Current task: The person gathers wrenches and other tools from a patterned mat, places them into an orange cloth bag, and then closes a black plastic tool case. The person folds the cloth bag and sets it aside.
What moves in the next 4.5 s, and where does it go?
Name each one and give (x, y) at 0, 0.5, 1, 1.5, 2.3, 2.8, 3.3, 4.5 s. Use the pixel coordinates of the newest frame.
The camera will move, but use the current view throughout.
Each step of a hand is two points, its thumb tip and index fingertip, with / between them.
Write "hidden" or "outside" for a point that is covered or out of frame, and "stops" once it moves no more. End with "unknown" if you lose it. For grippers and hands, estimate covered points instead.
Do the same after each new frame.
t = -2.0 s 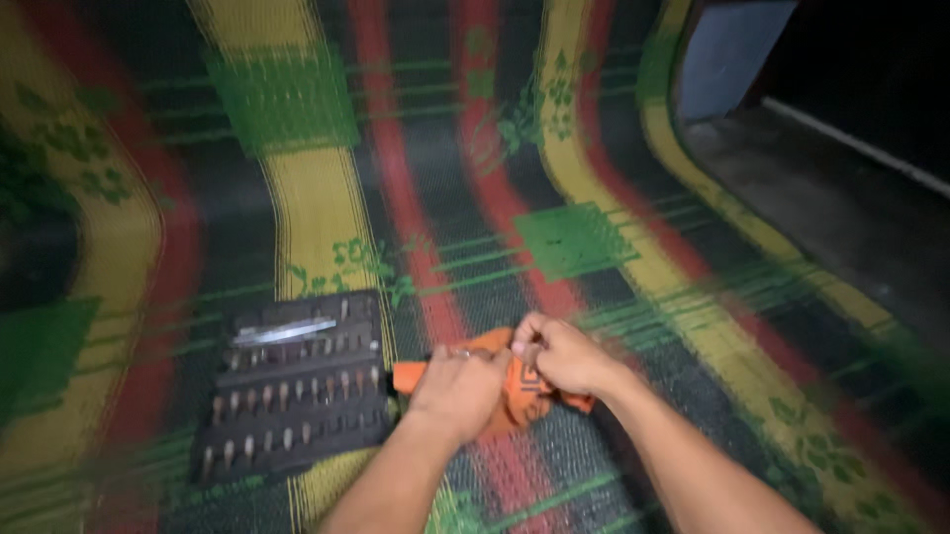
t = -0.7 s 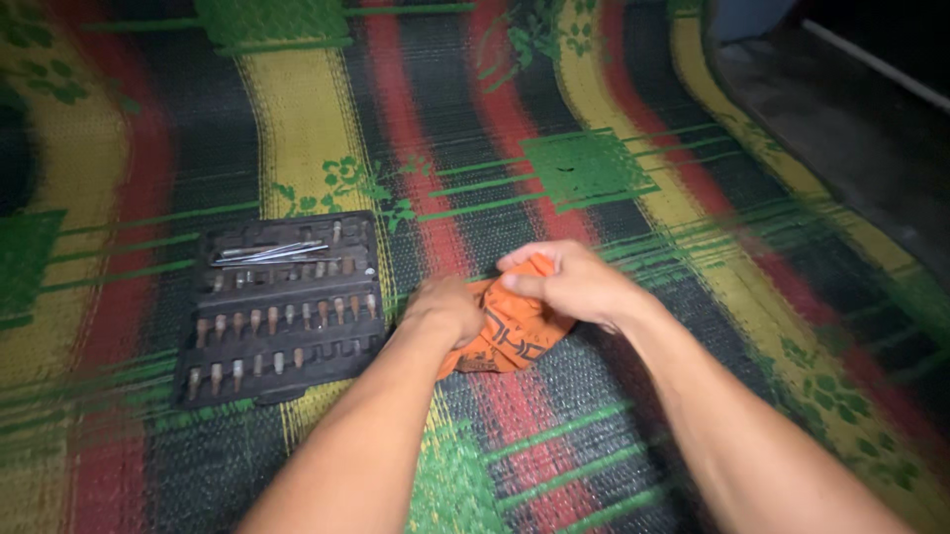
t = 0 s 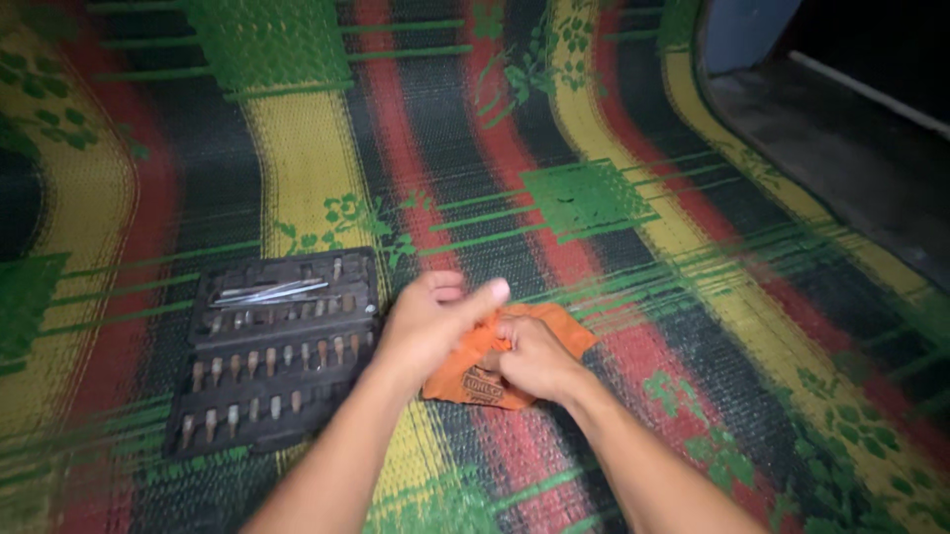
left hand: (501, 288)/(459, 278) (510, 381)/(484, 319) (508, 348)/(478, 320) (472, 319)/(463, 314) (459, 331)/(456, 331) (454, 338)/(457, 322) (478, 363)/(466, 336) (485, 386)/(484, 340)
right hand: (485, 365)/(474, 350) (491, 357)/(474, 340) (493, 337)/(486, 323) (490, 317)/(488, 317) (510, 343)/(484, 330) (472, 314)/(480, 312) (486, 301)/(495, 332) (498, 359)/(490, 366)

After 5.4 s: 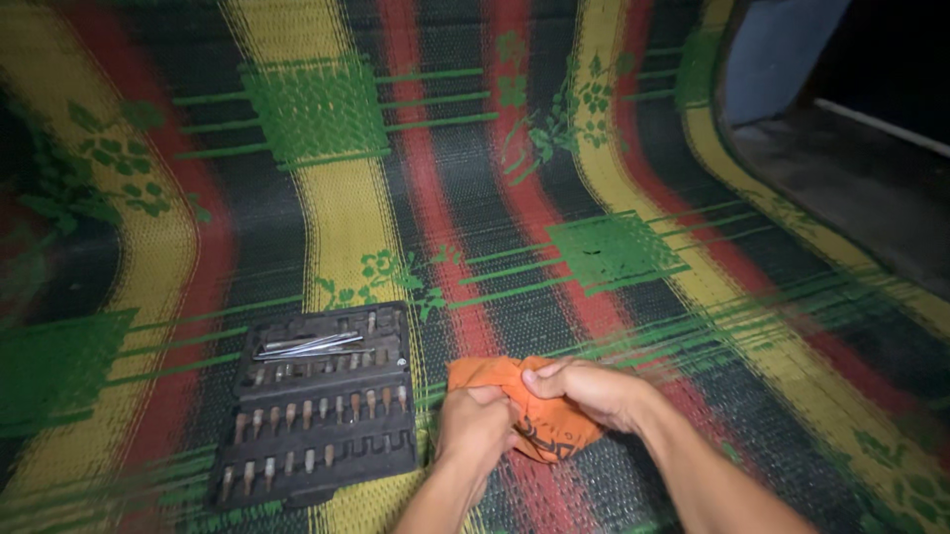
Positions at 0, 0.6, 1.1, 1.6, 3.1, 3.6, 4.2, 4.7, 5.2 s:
orange cloth bag: (528, 403) (525, 405) (530, 399) (532, 401) (522, 401) (525, 397) (509, 401) (519, 398) (521, 396)
left hand: (514, 407)/(524, 398) (515, 413)/(513, 418) (513, 406)/(505, 412) (514, 410)/(516, 395) (510, 401)/(505, 410) (515, 404)/(519, 418) (528, 425)/(521, 443) (524, 398)/(525, 428) (531, 398)/(517, 432)
right hand: (522, 379)/(509, 395) (519, 389)/(509, 399) (540, 379)/(557, 398) (536, 380)/(540, 382) (560, 388)/(545, 382) (544, 365)/(548, 376) (527, 355)/(537, 360) stops

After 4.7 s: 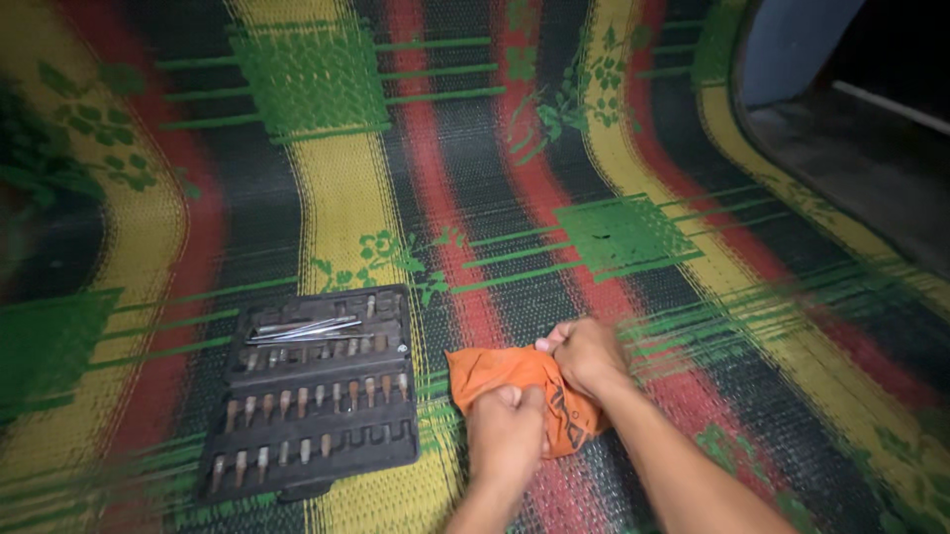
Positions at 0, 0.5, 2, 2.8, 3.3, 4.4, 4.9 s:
black plastic tool case: (315, 390) (315, 390) (300, 394) (337, 393) (350, 392) (368, 329) (381, 339)
left hand: (536, 391)/(537, 423) (543, 391)/(528, 428) (219, 382)/(195, 389) (252, 394)/(236, 393) (236, 420)/(245, 419) (289, 305)/(266, 300) (327, 333)/(312, 321)
right hand: (536, 342)/(548, 349) (536, 338)/(546, 350) (379, 360)/(394, 350) (412, 386)/(433, 395) (437, 390)/(451, 400) (441, 347)/(443, 307) (451, 341)/(462, 308)

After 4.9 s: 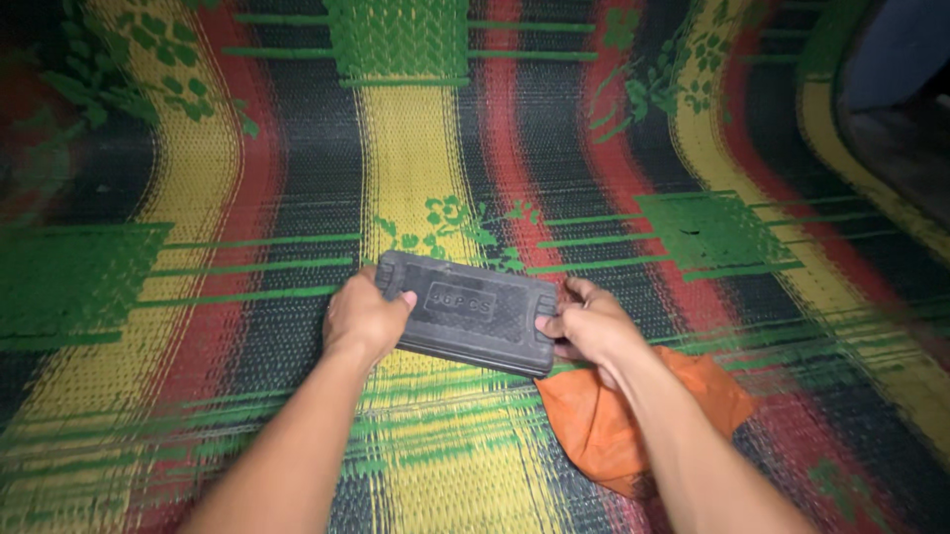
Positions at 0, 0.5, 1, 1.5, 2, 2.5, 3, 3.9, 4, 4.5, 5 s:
orange cloth bag: (638, 421) (638, 421) (638, 421) (638, 421) (638, 421) (638, 421) (638, 421) (673, 410) (671, 407) (654, 395) (731, 349)
black plastic tool case: (463, 311) (454, 328) (436, 350) (437, 351) (434, 354) (435, 356) (436, 353) (518, 372) (519, 370) (503, 373) (531, 367)
left hand: (410, 297)/(390, 282) (407, 294)/(337, 282) (469, 341)/(366, 285) (468, 341)/(369, 285) (465, 343)/(366, 286) (468, 346)/(366, 288) (468, 342)/(368, 292) (526, 365)/(447, 339) (509, 353)/(429, 308) (472, 355)/(403, 315) (501, 369)/(429, 344)
right hand: (543, 324)/(553, 288) (510, 371)/(529, 345) (474, 425)/(499, 436) (473, 355)/(492, 345) (469, 354)/(484, 350) (477, 351)/(463, 357) (475, 350)/(484, 346) (726, 487)/(677, 356) (716, 463)/(667, 364) (696, 416)/(689, 358) (761, 364)/(767, 329)

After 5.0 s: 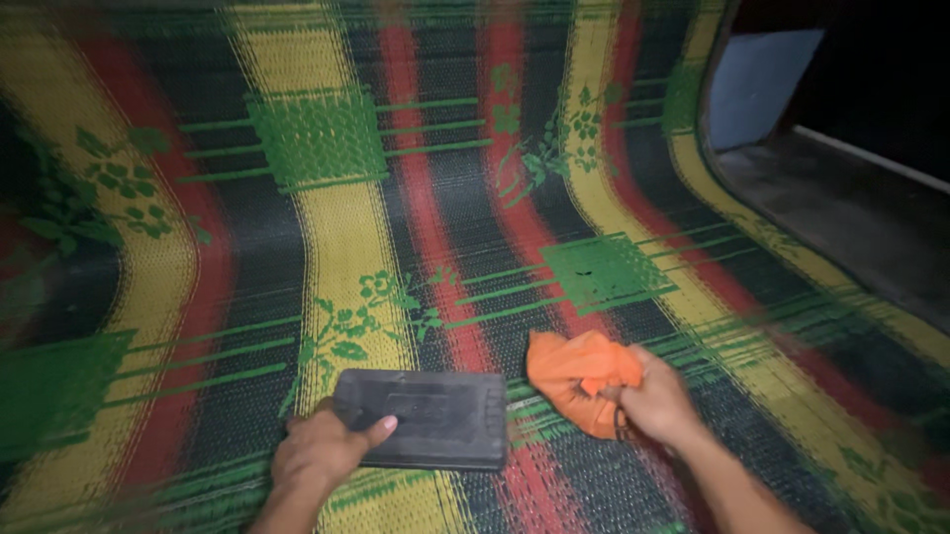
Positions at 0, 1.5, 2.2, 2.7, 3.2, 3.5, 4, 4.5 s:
orange cloth bag: (585, 380) (467, 404) (479, 406) (469, 393) (474, 401) stops
black plastic tool case: (419, 420) (477, 450) stops
left hand: (395, 425)/(341, 412) (442, 377)/(438, 375) (439, 382)/(435, 379) (461, 402)/(435, 368) (458, 399)/(442, 396) (458, 399)/(443, 396) (460, 398)/(435, 368) (450, 411)/(433, 388)
right hand: (602, 390)/(606, 360) (482, 407)/(480, 363) (515, 381)/(523, 378) (513, 379)/(512, 353) (516, 386)/(517, 376) (514, 387)/(526, 385) (514, 386)/(516, 357) (529, 382)/(538, 380)

